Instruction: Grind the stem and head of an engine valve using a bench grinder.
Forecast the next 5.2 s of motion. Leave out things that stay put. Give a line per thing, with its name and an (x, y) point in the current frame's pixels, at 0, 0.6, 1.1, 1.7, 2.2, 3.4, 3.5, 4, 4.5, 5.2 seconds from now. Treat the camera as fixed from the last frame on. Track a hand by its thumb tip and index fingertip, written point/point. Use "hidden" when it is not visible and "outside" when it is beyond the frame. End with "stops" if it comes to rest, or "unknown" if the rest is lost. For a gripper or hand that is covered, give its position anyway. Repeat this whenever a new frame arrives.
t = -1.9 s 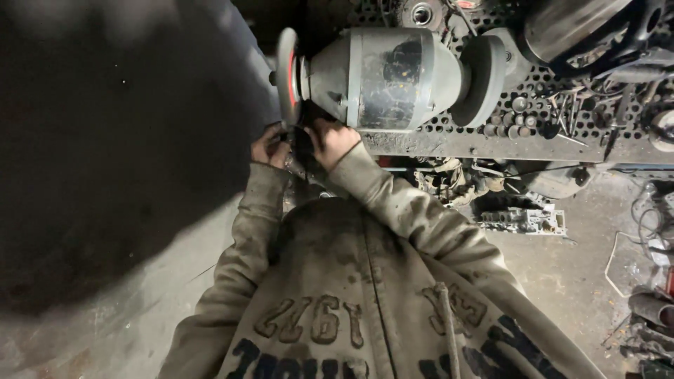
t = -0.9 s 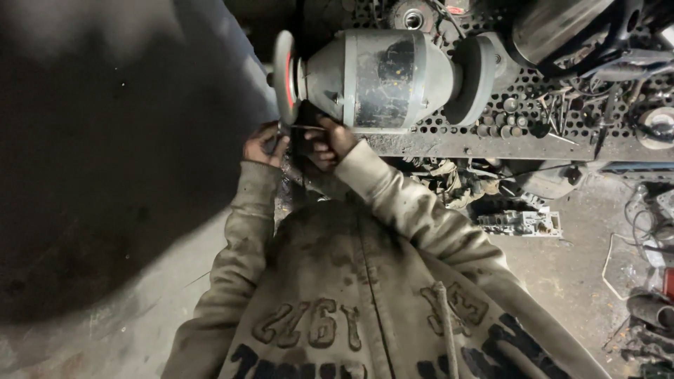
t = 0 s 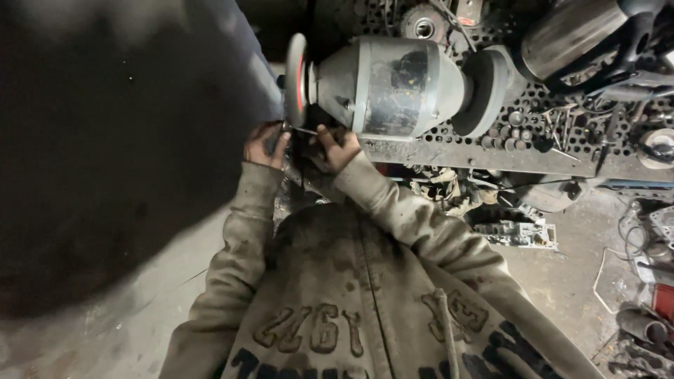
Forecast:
steel engine valve: (298, 130) (295, 126) (295, 127) (296, 129) (297, 136) (367, 202) (391, 215) (433, 254) (533, 189) (530, 118)
left hand: (286, 134)/(282, 124) (285, 135)/(277, 120) (286, 136)/(276, 121) (290, 140)/(280, 125) (287, 152)/(286, 131) (367, 204)/(373, 202) (400, 212)/(409, 212) (490, 200)/(497, 196) (519, 202)/(522, 197) (531, 185)/(529, 181)
right hand: (320, 126)/(318, 141) (315, 123)/(308, 146) (314, 131)/(308, 132) (311, 135)/(314, 133) (312, 135)/(313, 139) (382, 206)/(374, 194) (408, 218)/(399, 208) (508, 258)/(502, 246) (597, 194)/(602, 183) (553, 110)/(563, 109)

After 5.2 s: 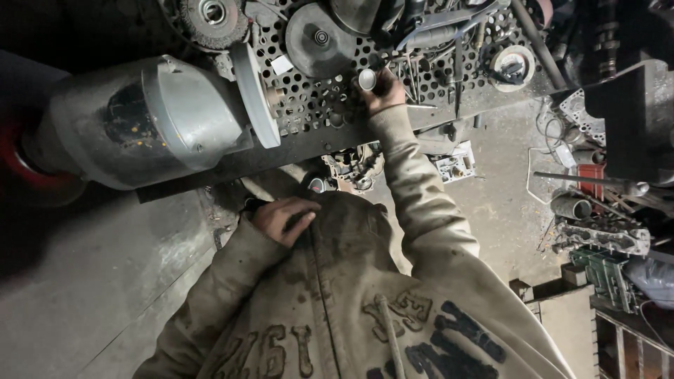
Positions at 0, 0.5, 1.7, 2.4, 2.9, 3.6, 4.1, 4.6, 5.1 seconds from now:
steel engine valve: (368, 80) (366, 79) (326, 85) stops
steel engine valve: hidden hidden (293, 228) (81, 300) (26, 253) (28, 249) (42, 243) stops
left hand: (311, 215)/(314, 207) (315, 210)/(319, 202) (290, 249)/(282, 215) (61, 287)/(87, 265) (1, 278)/(48, 255) (18, 265)/(44, 253) (45, 254)/(49, 244) (45, 253)/(39, 248) (44, 249)/(36, 246)
right hand: (355, 85)/(366, 79) (356, 84)/(366, 77) (285, 238)/(298, 224) (89, 301)/(76, 292) (65, 281)/(76, 265) (54, 281)/(52, 269) (50, 282)/(42, 273) (51, 277)/(46, 268) (59, 274)/(49, 269)

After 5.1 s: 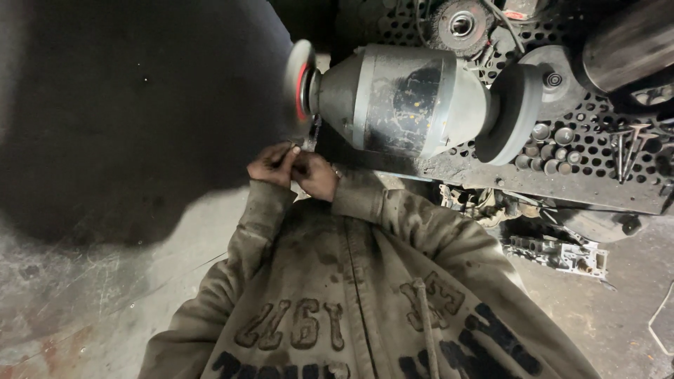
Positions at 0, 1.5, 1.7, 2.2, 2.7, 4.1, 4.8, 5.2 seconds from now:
steel engine valve: (298, 144) (295, 141) (296, 138) (302, 142) (301, 137) stops
left hand: (295, 151)/(288, 146) (293, 144)/(288, 141) (295, 143)/(287, 141) (296, 150)/(294, 143) (300, 144)/(296, 133) (295, 142)/(295, 135) (290, 136)/(293, 133) (288, 138)/(292, 134)
right hand: (291, 174)/(286, 168) (293, 166)/(287, 153) (293, 165)/(289, 153) (317, 157)/(320, 150) (310, 142)/(322, 143) (319, 126)/(312, 142) stops

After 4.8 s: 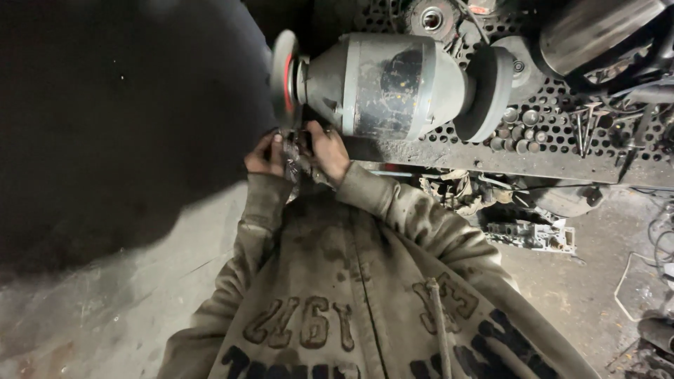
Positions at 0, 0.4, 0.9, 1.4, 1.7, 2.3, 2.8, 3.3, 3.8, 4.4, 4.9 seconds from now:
left hand: (279, 137)/(282, 134) (277, 139)/(281, 135) (279, 140)/(280, 134) (281, 141)/(281, 132) (284, 145)/(279, 138) (277, 140)/(277, 135) (284, 145)/(281, 137) (280, 146)/(279, 137) (283, 139)/(280, 130) (278, 132)/(277, 125) (273, 131)/(271, 124)
right hand: (311, 122)/(304, 139) (310, 126)/(303, 142) (311, 123)/(303, 137) (309, 125)/(306, 147) (312, 124)/(304, 138) (312, 125)/(310, 145) (313, 127)/(311, 147) (316, 126)/(313, 148) (318, 128)/(314, 148) (311, 136)/(309, 147) (309, 132)/(303, 145)

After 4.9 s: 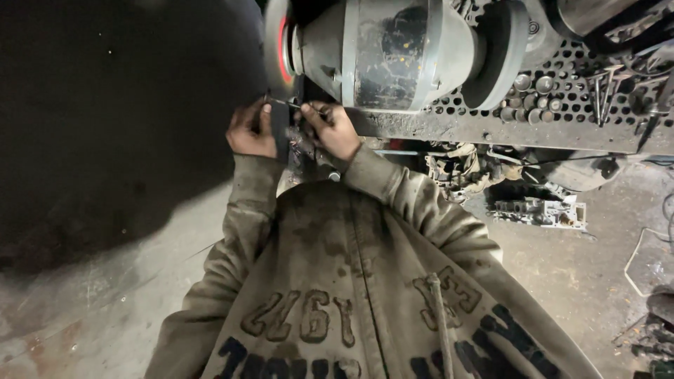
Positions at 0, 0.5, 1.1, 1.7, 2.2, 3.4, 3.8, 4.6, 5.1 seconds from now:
steel engine valve: (281, 102) (286, 105) (287, 103) (288, 104) (290, 104) (303, 108) (304, 109) (306, 113) (305, 116)
left hand: (266, 107)/(264, 100) (269, 106)/(266, 99) (272, 108)/(268, 99) (270, 106)/(267, 99) (272, 111)/(271, 102) (287, 116)/(283, 107) (292, 123)/(285, 108) (291, 125)/(286, 111) (284, 117)/(282, 114)
right hand: (304, 108)/(298, 122) (310, 106)/(302, 123) (311, 103)/(302, 122) (312, 101)/(306, 124) (315, 102)/(308, 122) (335, 100)/(317, 124) (334, 100)/(317, 123) (335, 104)/(319, 125) (332, 105)/(318, 131)

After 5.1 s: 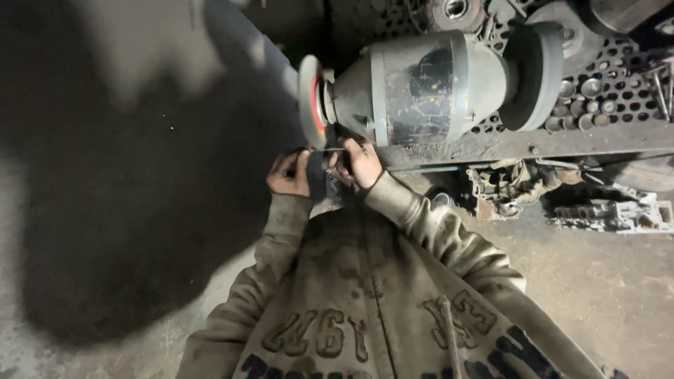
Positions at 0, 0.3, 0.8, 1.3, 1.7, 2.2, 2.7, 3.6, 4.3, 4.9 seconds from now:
left hand: (304, 154)/(302, 151) (311, 159)/(306, 149) (314, 162)/(310, 152) (306, 156)/(309, 153) (315, 158)/(313, 153) (315, 163)/(310, 154) (321, 165)/(324, 160) (328, 154)/(339, 152) (331, 155)/(338, 152) (333, 156)/(331, 158)
right hand: (345, 139)/(335, 163) (347, 137)/(336, 160) (338, 137)/(333, 138) (331, 137)/(333, 144) (334, 139)/(335, 147) (335, 137)/(335, 154) (356, 150)/(348, 164) (330, 171)/(332, 163) (328, 170)/(327, 163) (329, 169)/(326, 163)

